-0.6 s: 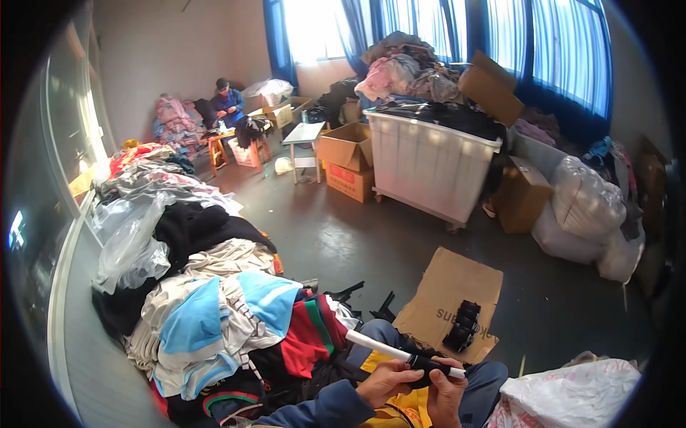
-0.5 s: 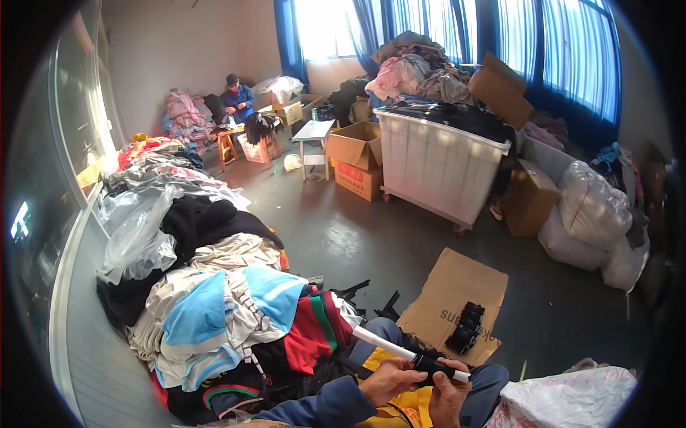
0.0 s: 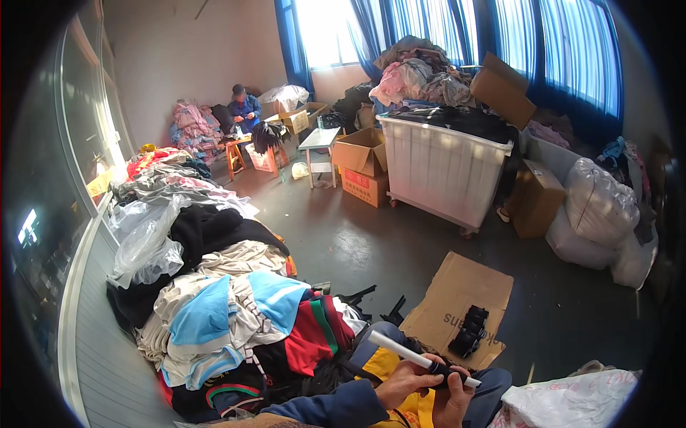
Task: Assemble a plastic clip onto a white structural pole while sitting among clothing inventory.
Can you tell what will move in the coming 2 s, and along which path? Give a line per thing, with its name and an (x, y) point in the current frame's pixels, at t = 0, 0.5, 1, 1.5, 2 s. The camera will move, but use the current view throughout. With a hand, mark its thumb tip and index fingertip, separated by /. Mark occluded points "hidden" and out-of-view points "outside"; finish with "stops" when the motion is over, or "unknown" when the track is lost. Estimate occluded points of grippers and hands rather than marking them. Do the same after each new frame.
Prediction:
left hand: (442, 376)/(442, 366) (452, 370)/(455, 360) (435, 367)/(435, 361) (433, 370)/(435, 367) (434, 368)/(435, 359)
right hand: (454, 376)/(451, 370) (467, 380)/(476, 366) (442, 374)/(438, 369) (448, 374)/(443, 371) (459, 374)/(450, 369)

